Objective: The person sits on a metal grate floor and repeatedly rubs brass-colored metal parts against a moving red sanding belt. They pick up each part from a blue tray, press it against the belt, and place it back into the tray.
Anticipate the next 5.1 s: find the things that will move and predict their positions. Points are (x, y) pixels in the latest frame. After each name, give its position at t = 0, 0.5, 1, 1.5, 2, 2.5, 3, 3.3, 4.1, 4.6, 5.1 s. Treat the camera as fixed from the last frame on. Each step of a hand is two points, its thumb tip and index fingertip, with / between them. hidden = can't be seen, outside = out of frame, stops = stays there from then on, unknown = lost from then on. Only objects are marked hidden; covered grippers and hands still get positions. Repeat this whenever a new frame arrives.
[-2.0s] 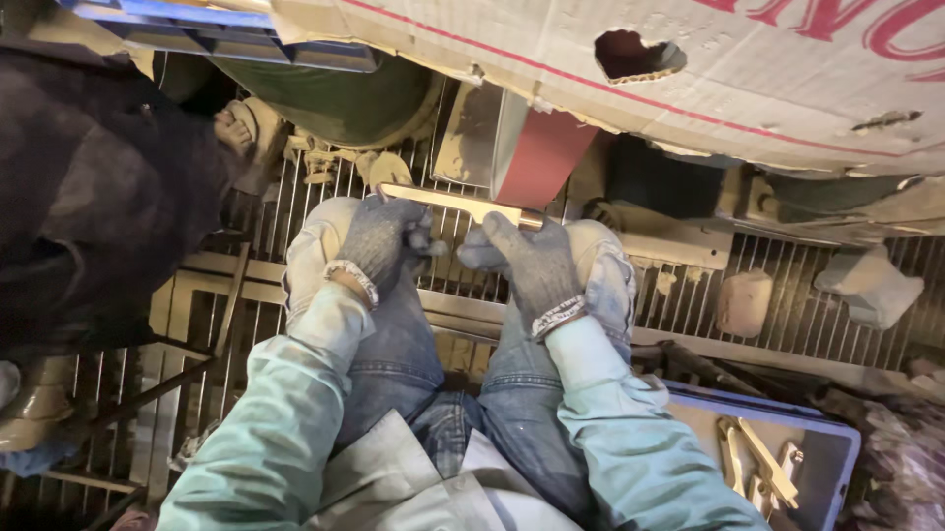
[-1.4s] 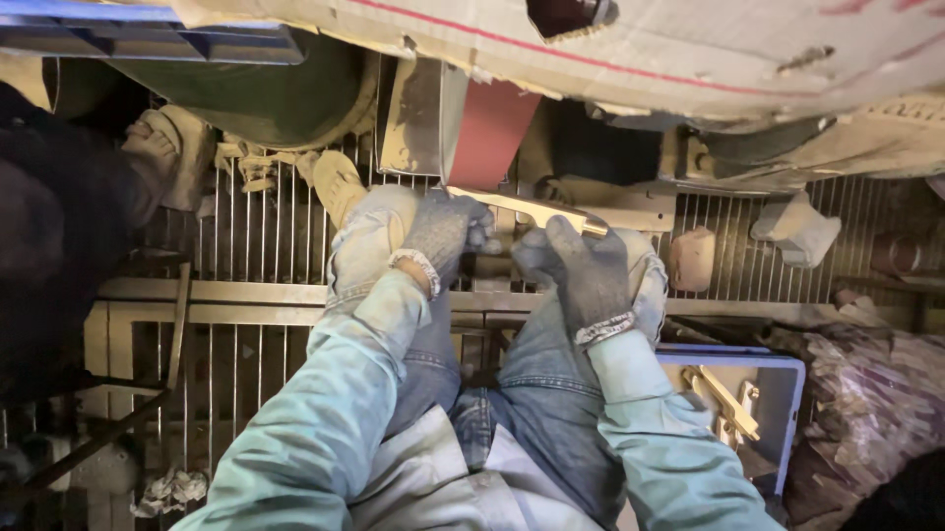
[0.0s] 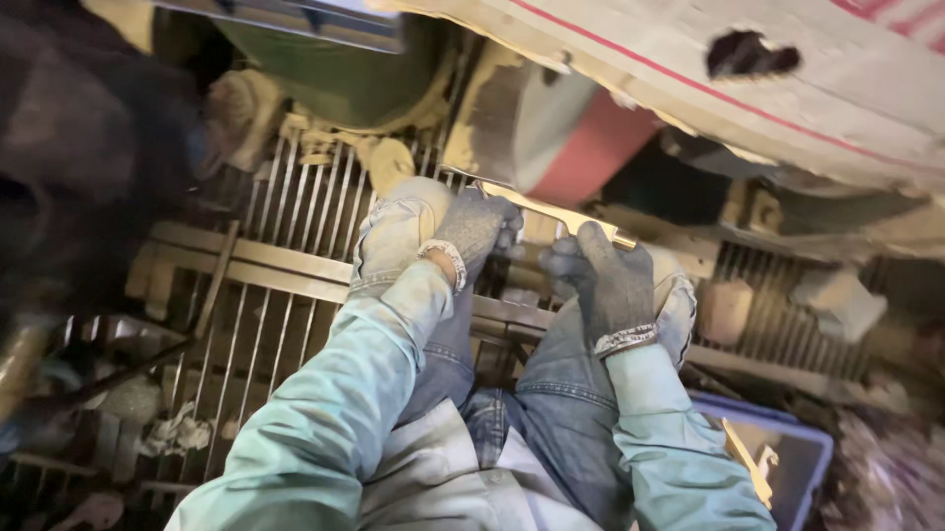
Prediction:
brass lever handle: (558, 215) (503, 206) (586, 225) (502, 198) (592, 217) (525, 201) (497, 187) (561, 206) (578, 291) (404, 133) hidden
small worn whitish cloth pad: hidden hidden hidden hidden hidden hidden hidden hidden (519, 249) (287, 107) (453, 144)
left hand: (513, 210)/(512, 218) (461, 203)/(458, 210) (537, 216)/(538, 221) (460, 205)/(464, 216) (542, 210)/(541, 223) (477, 193)/(478, 198) (457, 191)/(454, 197) (512, 201)/(510, 209) (514, 236)/(532, 248) (286, 82)/(343, 114) (459, 137)/(466, 133)
right hand: (587, 226)/(569, 242) (535, 219)/(522, 227) (619, 240)/(601, 241) (535, 209)/(518, 225) (623, 234)/(610, 238) (559, 214)/(544, 226) (534, 194)/(519, 207) (595, 218)/(577, 226) (588, 330)/(605, 283) (552, 298)/(556, 272) (555, 294)/(564, 267)

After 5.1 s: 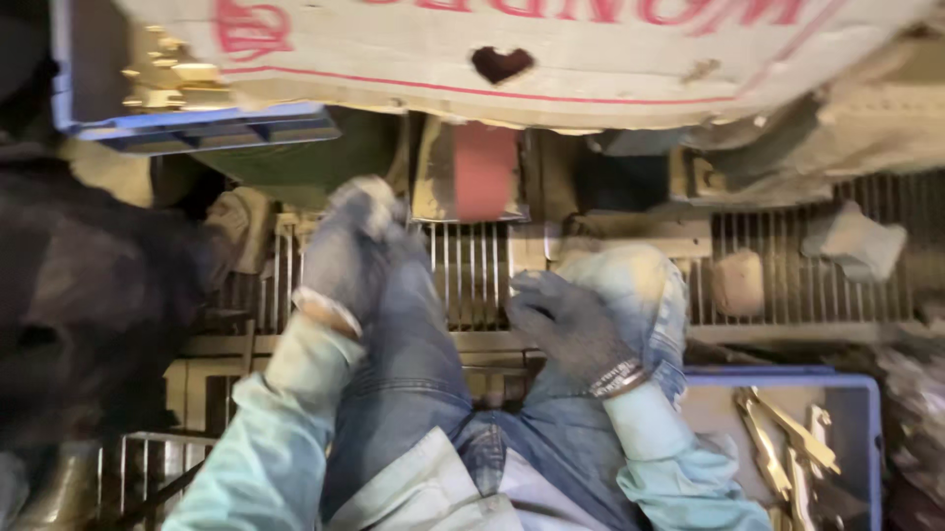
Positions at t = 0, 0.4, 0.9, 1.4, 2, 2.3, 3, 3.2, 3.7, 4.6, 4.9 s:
brass lever handle: hidden hidden (718, 500) (763, 404) (541, 292) (535, 238) (425, 221) (422, 223) (542, 227) (472, 212) (420, 215)
small worn whitish cloth pad: (366, 201) (461, 279) (477, 292) (504, 317) (451, 273) hidden hidden hidden hidden hidden hidden
left hand: (370, 193)/(375, 188) (463, 280)/(473, 272) (474, 290)/(488, 291) (505, 304)/(513, 315) (457, 258)/(479, 266) (494, 240)/(498, 233) (393, 231)/(391, 236) (388, 231)/(388, 238) (505, 229)/(504, 241) (435, 221)/(439, 231) (384, 224)/(388, 234)
right hand: (507, 306)/(511, 279) (733, 357)/(755, 341) (714, 513)/(737, 510) (796, 427)/(737, 388) (555, 326)/(567, 267) (561, 266)/(568, 254) (450, 230)/(454, 233) (452, 230)/(453, 228) (572, 240)/(567, 234) (504, 219)/(501, 219) (453, 225)/(455, 227)

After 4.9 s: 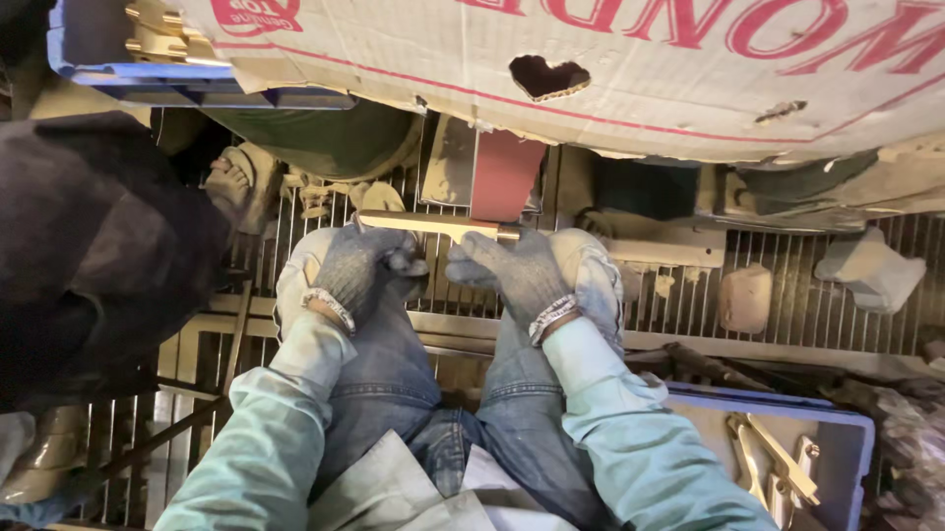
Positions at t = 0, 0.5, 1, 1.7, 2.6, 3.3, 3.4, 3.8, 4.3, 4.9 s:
brass lever handle: (439, 226) (567, 243) (444, 234) (569, 243) (475, 239) (500, 240) (467, 237) (493, 242) (536, 241) (477, 243)
left hand: (401, 232)/(404, 242) (526, 242)/(519, 247) (407, 250)/(409, 259) (522, 242)/(517, 248) (442, 260)/(447, 260) (464, 257)/(465, 259) (428, 246)/(428, 258) (454, 257)/(458, 264) (488, 257)/(492, 261) (439, 259)/(442, 269)
right hand: (473, 241)/(473, 239) (605, 259)/(599, 250) (480, 244)/(482, 246) (602, 264)/(596, 251) (509, 252)/(505, 246) (534, 254)/(525, 253) (503, 249)/(497, 248) (527, 254)/(535, 248) (567, 253)/(560, 257) (505, 251)/(497, 262)

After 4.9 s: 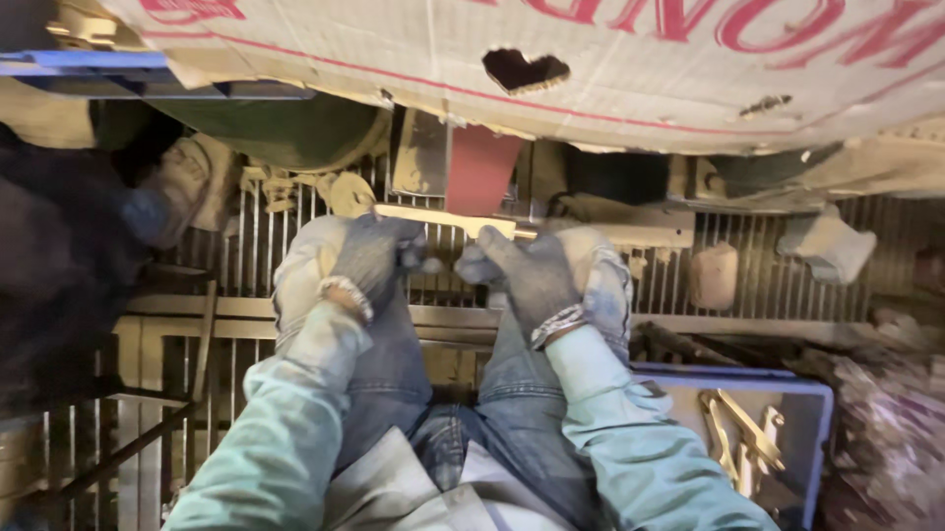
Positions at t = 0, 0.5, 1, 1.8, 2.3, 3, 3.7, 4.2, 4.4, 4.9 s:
brass lever handle: (455, 223) (520, 222) (413, 217) (497, 218) (415, 212) (548, 229) (527, 254) (552, 237) (532, 227) (448, 209)
left hand: (415, 241)/(418, 251) (473, 239)/(475, 244) (375, 228)/(373, 242) (454, 223)/(453, 233) (375, 224)/(374, 235) (503, 225)/(503, 236) (482, 258)/(488, 232) (506, 237)/(506, 247) (490, 222)/(489, 224) (408, 218)/(409, 230)
right hand: (484, 231)/(476, 242) (550, 234)/(539, 237) (446, 224)/(443, 240) (530, 227)/(518, 234) (450, 215)/(443, 237) (582, 246)/(567, 253) (559, 290)/(560, 248) (587, 254)/(574, 253) (562, 236)/(551, 245) (476, 218)/(475, 227)

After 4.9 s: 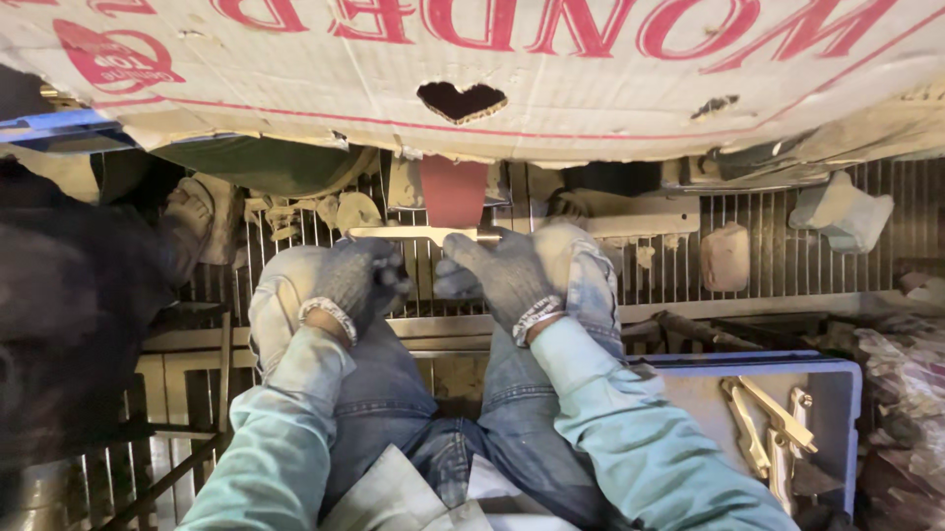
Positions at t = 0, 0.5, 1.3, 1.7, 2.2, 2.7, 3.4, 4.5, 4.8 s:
brass lever handle: (424, 233) (438, 237) (440, 234) (461, 231) (494, 235) (419, 247) (525, 257) (498, 237) (430, 236)
left hand: (386, 245)/(388, 258) (401, 247)/(400, 265) (410, 253)/(414, 256) (427, 266)/(433, 265) (456, 264)/(463, 265) (369, 287)/(379, 275) (478, 279)/(490, 264) (450, 245)/(457, 241) (390, 245)/(395, 246)
right hand: (449, 241)/(453, 248) (464, 241)/(462, 248) (470, 239)/(464, 244) (494, 238)/(486, 238) (524, 248)/(516, 245) (443, 262)/(439, 260) (560, 293)/(557, 262) (529, 256)/(527, 239) (458, 247)/(461, 242)

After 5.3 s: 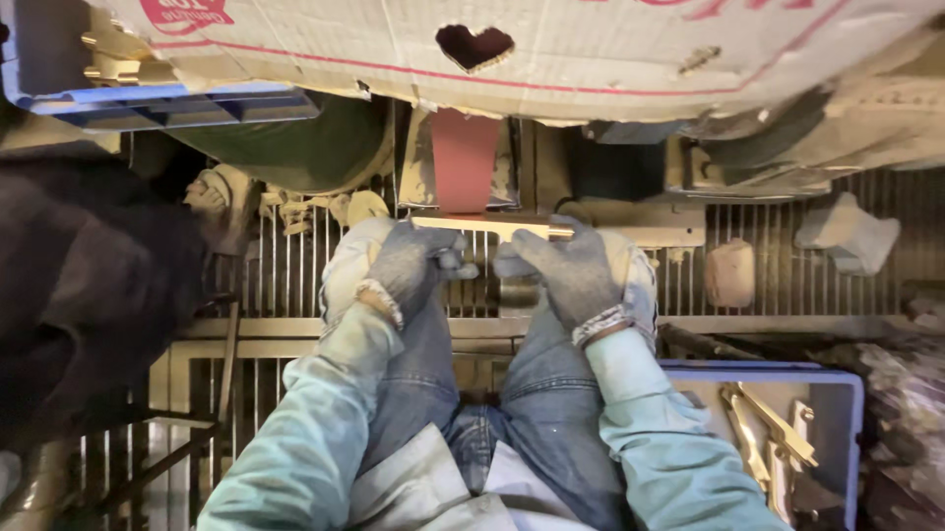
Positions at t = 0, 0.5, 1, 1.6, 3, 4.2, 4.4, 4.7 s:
brass lever handle: (492, 226) (482, 264) (225, 101) hidden hidden hidden hidden hidden
small worn whitish cloth pad: hidden (415, 249) (179, 158) (441, 258) (463, 257) (482, 260) (466, 256) (454, 252)
left hand: (455, 232)/(460, 240) (393, 215)/(425, 235) (122, 123)/(170, 125) (448, 269)/(460, 254) (468, 288)/(480, 270) (481, 289)/(493, 272) (466, 276)/(478, 257) (461, 253)/(469, 244)
right hand: (521, 235)/(525, 226) (507, 301)/(514, 250) (492, 286)/(493, 255) (537, 277)/(538, 245) outside outside outside (764, 513)/(752, 511)

